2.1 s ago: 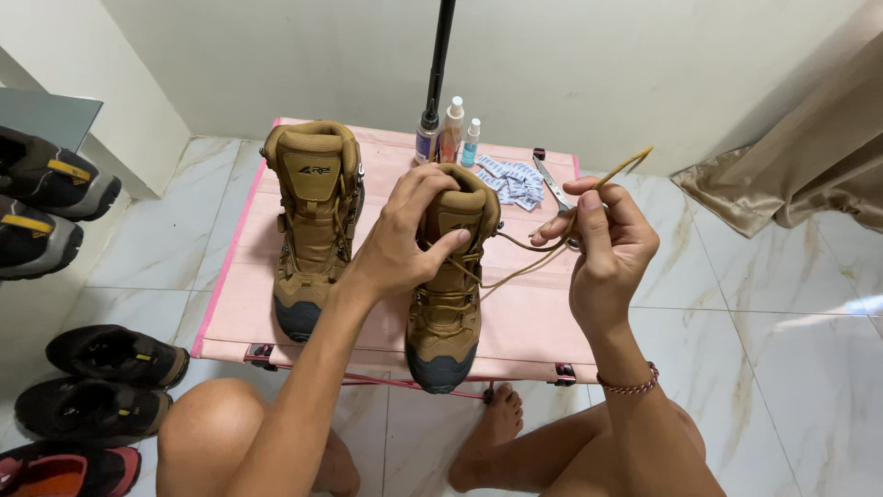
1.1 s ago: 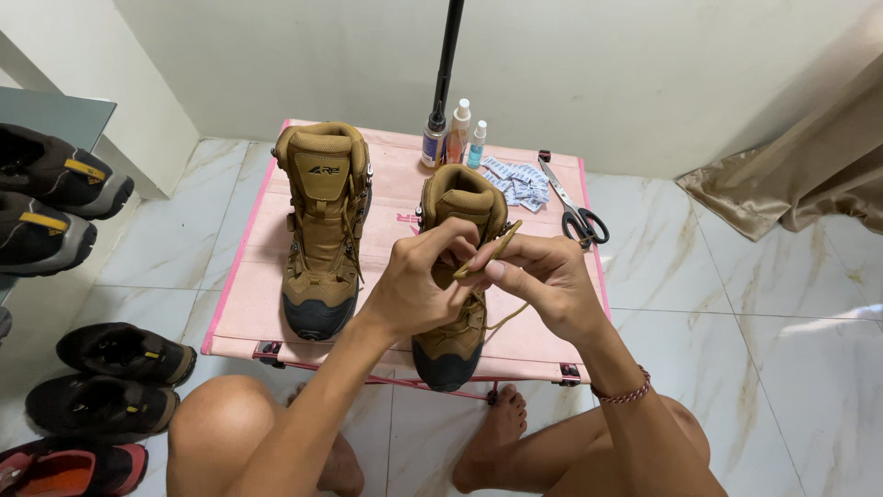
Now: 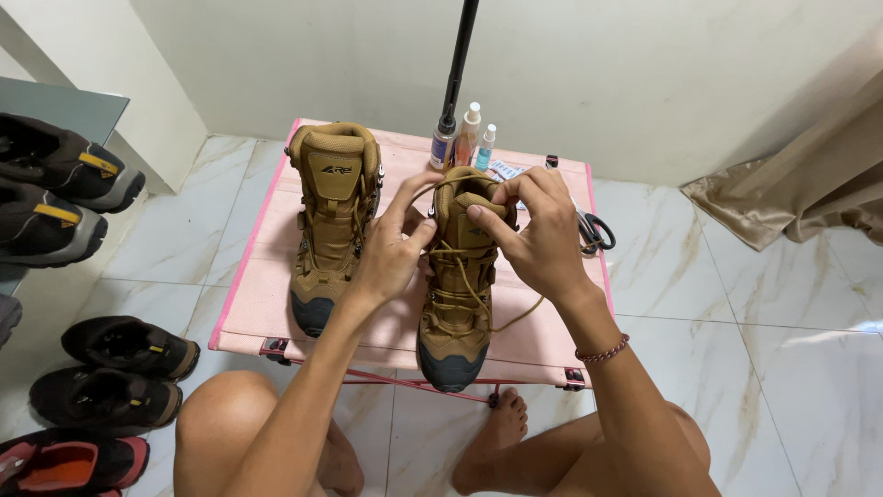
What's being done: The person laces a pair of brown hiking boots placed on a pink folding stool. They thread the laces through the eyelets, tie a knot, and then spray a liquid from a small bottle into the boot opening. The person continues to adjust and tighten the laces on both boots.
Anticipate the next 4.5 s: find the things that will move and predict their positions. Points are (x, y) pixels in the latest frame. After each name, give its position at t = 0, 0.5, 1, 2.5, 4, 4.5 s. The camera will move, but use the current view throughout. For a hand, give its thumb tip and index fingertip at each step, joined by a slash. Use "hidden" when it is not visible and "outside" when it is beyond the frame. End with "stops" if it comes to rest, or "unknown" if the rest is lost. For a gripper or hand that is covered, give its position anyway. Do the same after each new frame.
left hand: (425, 219)/(441, 177) (455, 226)/(448, 178) (455, 250)/(451, 181) (438, 244)/(441, 237) (439, 238)/(437, 246) (425, 227)/(426, 222)
right hand: (471, 208)/(497, 205) (472, 204)/(493, 203) (461, 200)/(464, 196) (498, 262)/(508, 182) (502, 248)/(497, 233) (479, 306)/(484, 300)

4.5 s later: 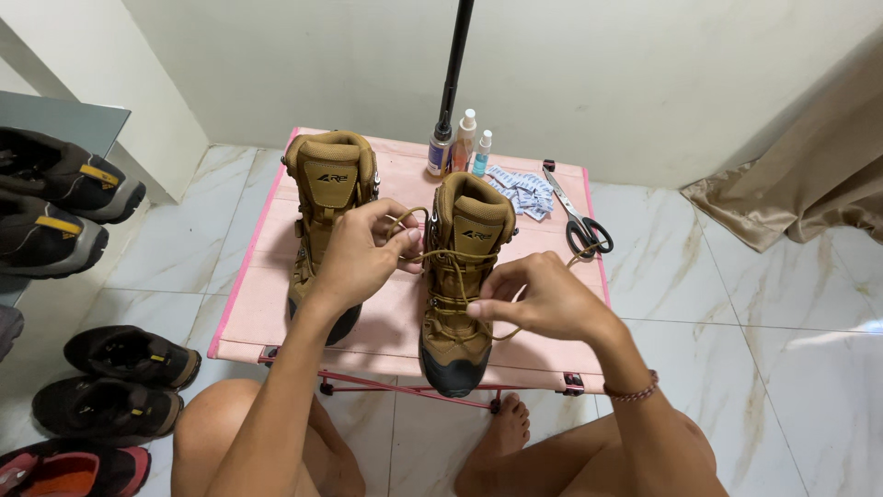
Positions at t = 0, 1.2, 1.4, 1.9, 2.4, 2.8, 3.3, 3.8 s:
tan shoelace: (455, 262) (469, 273) (468, 271) (469, 256) (488, 260) (480, 259) stops
left hand: (419, 234)/(421, 228) (460, 264)/(443, 256) (460, 274)/(441, 254) (452, 263)/(449, 251) (493, 224)/(473, 196) (479, 222)/(461, 198) (474, 216)/(470, 193) (454, 276)/(436, 192)
right hand: (474, 312)/(479, 305) (492, 292)/(497, 263) (476, 295)/(495, 272) (500, 263)/(507, 266) (500, 257)/(504, 255) (498, 247)/(498, 246) (503, 242)/(498, 242) (512, 232)/(510, 227)

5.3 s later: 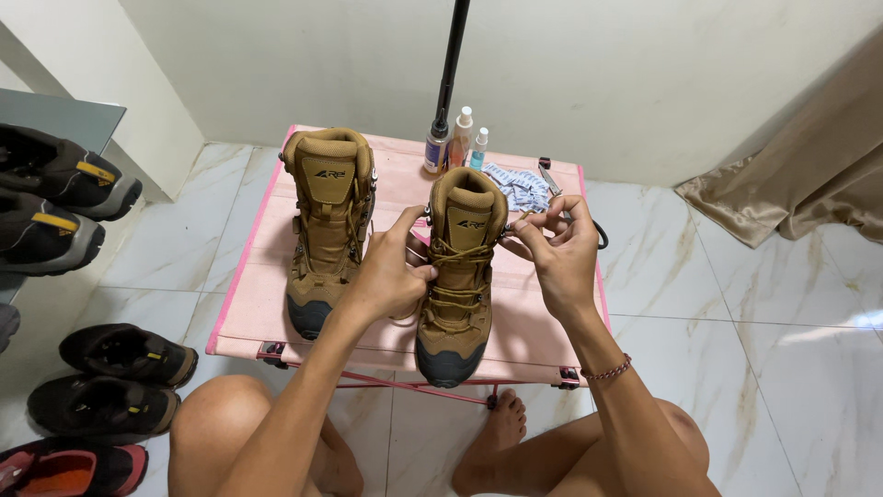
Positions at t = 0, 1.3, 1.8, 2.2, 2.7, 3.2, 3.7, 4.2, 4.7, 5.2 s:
tan shoelace: (477, 250) (451, 246) (448, 249) (444, 248) (445, 249) (448, 248) (463, 249) (467, 252) (468, 265) (470, 257)
left hand: (435, 273)/(427, 211) (410, 230)/(419, 231) (430, 212)/(434, 222) (429, 196)/(431, 208) (430, 210)/(407, 196) (434, 214)/(406, 205) (417, 223)/(419, 207) (452, 240)/(458, 221) (459, 286)/(462, 283) (478, 260)/(478, 259)
right hand: (519, 221)/(549, 212) (486, 223)/(488, 187) (488, 226)/(490, 194) (467, 237)/(482, 190) (460, 240)/(484, 188) (459, 234)/(482, 185) (515, 211)/(512, 187) (527, 204)/(537, 189) (495, 284)/(486, 303) (467, 285)/(453, 279)

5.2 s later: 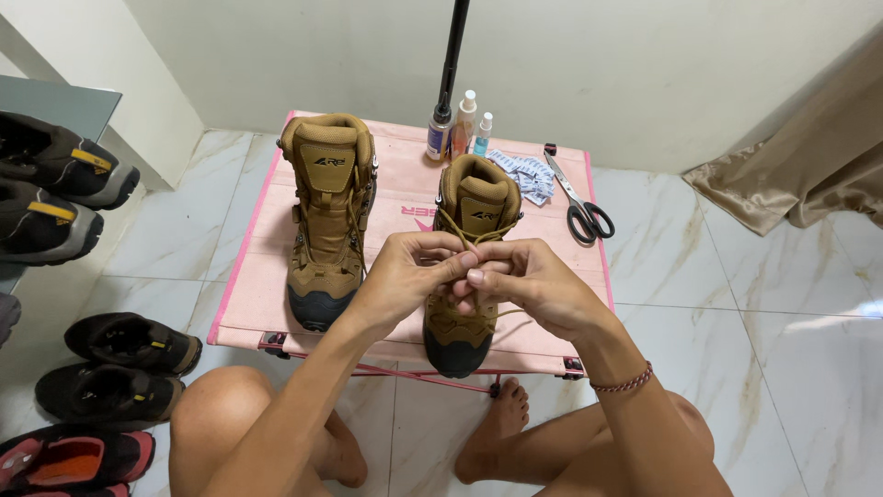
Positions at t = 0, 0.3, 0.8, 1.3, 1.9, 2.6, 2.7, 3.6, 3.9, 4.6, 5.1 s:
tan shoelace: (472, 248) (472, 264) (468, 268) (474, 253) (472, 260) (474, 260) (469, 263) (468, 260) (466, 261) (480, 268) (484, 272)
left hand: (480, 252)/(481, 250) (472, 293)/(471, 281) (444, 282)/(459, 279) (452, 271)/(465, 267) (464, 264)/(463, 271) (458, 255)/(458, 260) (451, 253)/(446, 258) (434, 204)/(441, 209) (421, 198)/(429, 208) (507, 214)/(498, 179) (511, 205)/(488, 187)
right hand: (468, 277)/(455, 271) (475, 302)/(469, 290) (470, 311)/(452, 269) (484, 228)/(479, 276) (472, 279)/(460, 271) (502, 245)/(488, 252) (502, 247)/(494, 251) (508, 231)/(519, 212) (495, 231)/(511, 211) (504, 223)/(512, 218) (500, 237)/(502, 235)

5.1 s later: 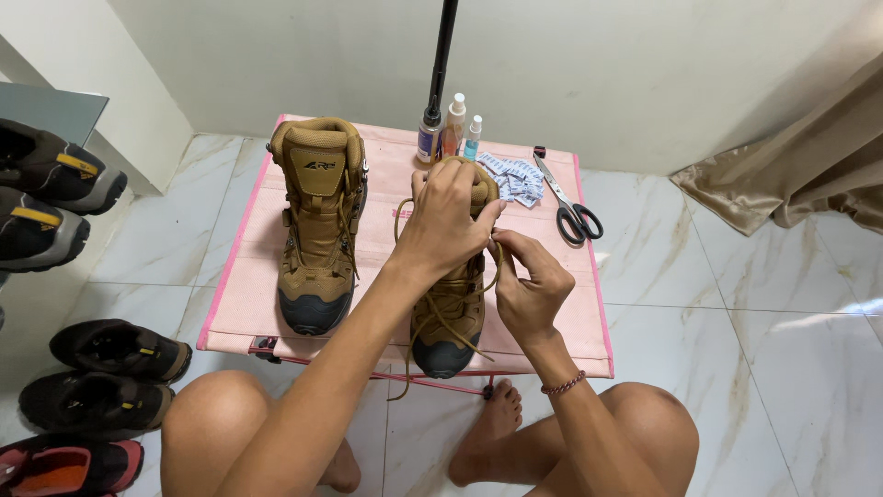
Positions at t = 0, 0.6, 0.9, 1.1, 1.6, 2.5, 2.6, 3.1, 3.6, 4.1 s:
tan shoelace: (476, 273) (479, 276) (467, 274) (452, 262) (461, 264) (466, 272) (464, 268) (459, 260) (455, 269) (454, 270)
left hand: (502, 207)/(480, 189) (505, 209)/(483, 190) (501, 225)/(495, 181) (412, 219)/(398, 204) (453, 264)/(471, 270) (472, 298)/(479, 269) (450, 292)/(457, 259) (451, 254)/(443, 236) (455, 258)/(432, 252) (437, 275)/(450, 265)
right hand: (491, 239)/(493, 237) (499, 235)/(501, 235) (497, 240)/(494, 240) (519, 253)/(506, 256) (480, 267)/(475, 264) (480, 283)/(484, 276) (482, 285)/(489, 277) (461, 294)/(469, 279) stops

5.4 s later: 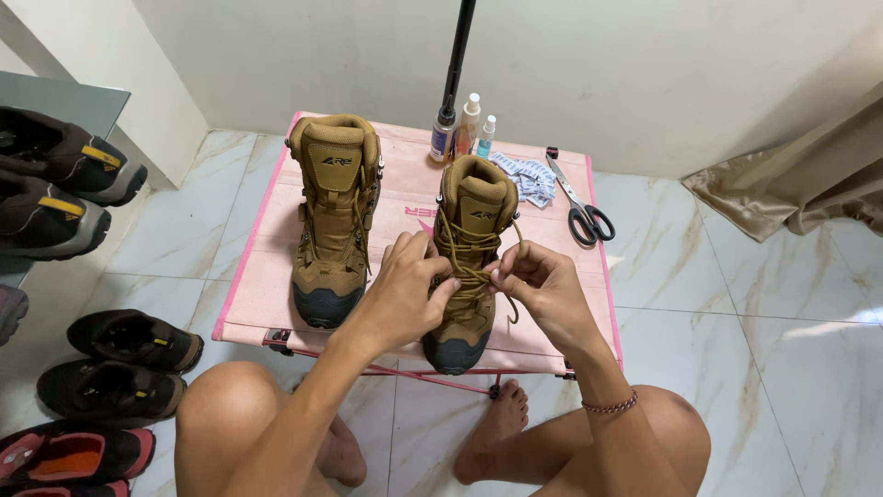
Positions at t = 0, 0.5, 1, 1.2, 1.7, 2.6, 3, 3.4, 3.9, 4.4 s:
tan shoelace: (469, 265) (469, 261) (467, 256) (468, 244) (471, 236) (484, 236) (481, 233) (486, 234) (484, 239) (489, 243)
left hand: (452, 283)/(448, 284) (418, 266)/(417, 213) (436, 259)/(445, 262) (399, 236)/(412, 240) (444, 237)/(445, 227) (479, 230)/(473, 226) (473, 223)/(479, 217) (475, 231)/(484, 222) (483, 233)/(494, 223) (477, 250)/(495, 251)
right hand: (489, 274)/(499, 270) (491, 271)/(499, 267) (489, 276)/(486, 252) (511, 266)/(502, 253) (494, 251)/(493, 239) (537, 231)/(519, 242) (496, 234)/(496, 226) (497, 230)/(504, 219) (489, 238)/(492, 227) (495, 228)/(493, 226)

